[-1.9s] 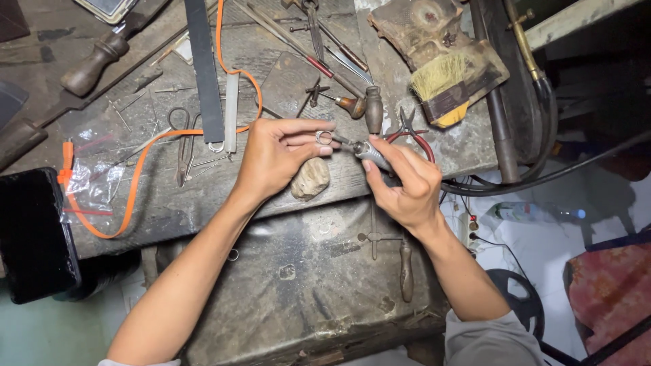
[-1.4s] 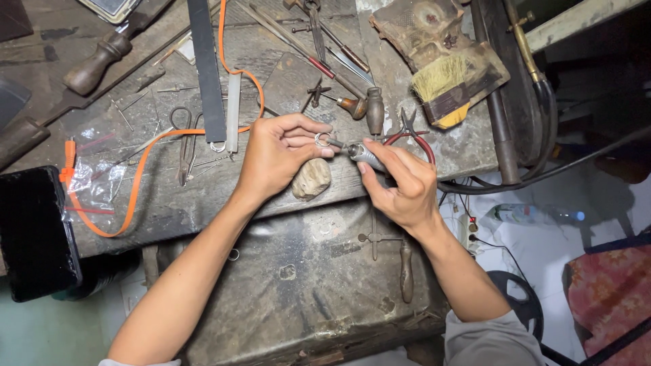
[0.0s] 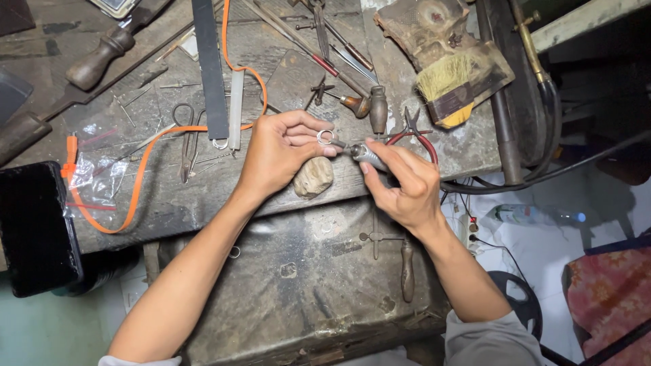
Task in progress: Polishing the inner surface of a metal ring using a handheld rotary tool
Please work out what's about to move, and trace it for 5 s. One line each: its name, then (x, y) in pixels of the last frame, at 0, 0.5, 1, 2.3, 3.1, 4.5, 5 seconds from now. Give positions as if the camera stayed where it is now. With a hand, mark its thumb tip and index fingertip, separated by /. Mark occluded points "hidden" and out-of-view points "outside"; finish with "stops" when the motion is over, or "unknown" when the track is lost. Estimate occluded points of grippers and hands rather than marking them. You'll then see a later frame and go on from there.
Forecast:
left hand: (335, 153)/(330, 127) (336, 154)/(331, 127) (336, 155)/(331, 127) (335, 154)/(342, 128) (333, 152)/(344, 129) (336, 153)/(342, 127) (335, 153)/(335, 130)

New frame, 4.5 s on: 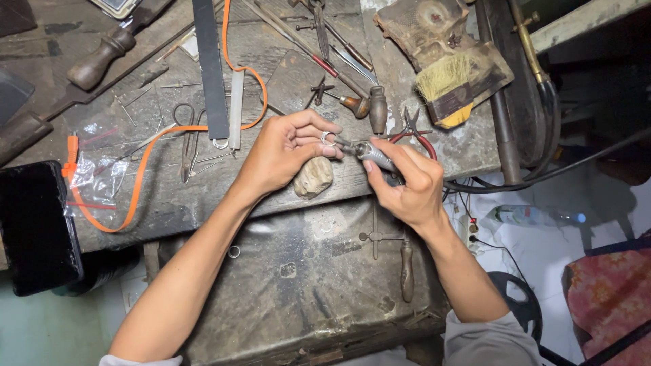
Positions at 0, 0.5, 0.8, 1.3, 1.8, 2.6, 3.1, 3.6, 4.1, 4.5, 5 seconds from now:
small silver ring: (329, 138) (325, 139) (324, 138) (325, 138) (326, 136) (327, 132) (320, 127) (316, 135) (315, 131) (321, 126) (323, 132)
left hand: (335, 153)/(341, 127) (334, 153)/(334, 130) (335, 154)/(333, 130) (335, 153)/(333, 130) (335, 152)/(335, 126) (332, 142)/(334, 120) (324, 134)/(327, 115) (314, 128)/(330, 124) (313, 125)/(330, 121) (320, 131)/(325, 111) (326, 145)/(328, 116)

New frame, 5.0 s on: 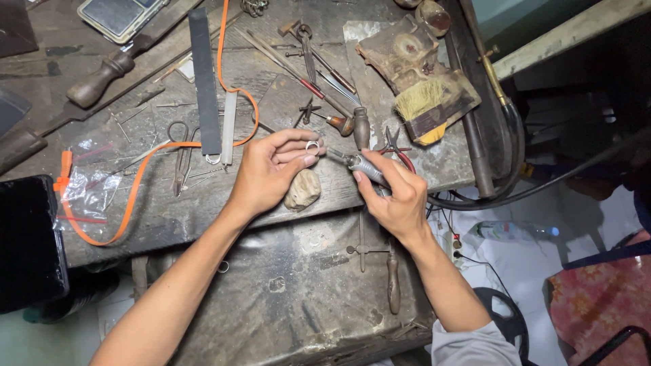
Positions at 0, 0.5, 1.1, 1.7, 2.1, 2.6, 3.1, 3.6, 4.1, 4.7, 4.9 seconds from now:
small silver ring: (312, 147) (318, 152) stops
left hand: (315, 160)/(317, 133) (314, 162)/(322, 138) (314, 162)/(325, 144) (314, 163)/(327, 147) (314, 164)/(328, 147) (315, 163)/(328, 146) (316, 164)/(329, 147) (314, 164)/(327, 147) stops

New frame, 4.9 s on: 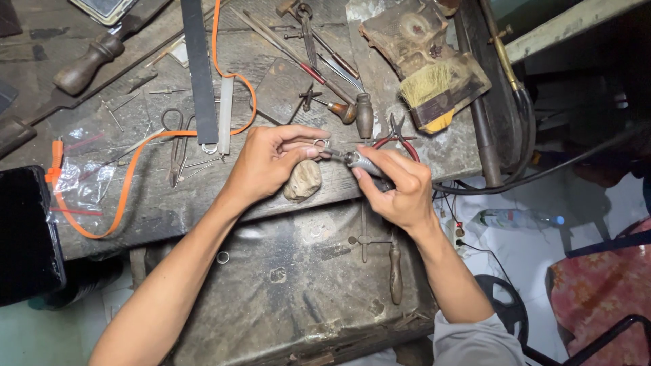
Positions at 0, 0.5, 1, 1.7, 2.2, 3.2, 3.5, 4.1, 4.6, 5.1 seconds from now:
small silver ring: (319, 144) (320, 144) (321, 144) (321, 144) (320, 144) (309, 134) (309, 134) (314, 141) stops
left hand: (312, 152)/(324, 133) (315, 152)/(324, 132) (311, 151)/(325, 133) (313, 150)/(326, 134) (312, 150)/(326, 132) (316, 151)/(315, 107) (318, 152)/(315, 114) (319, 154)/(321, 128) stops

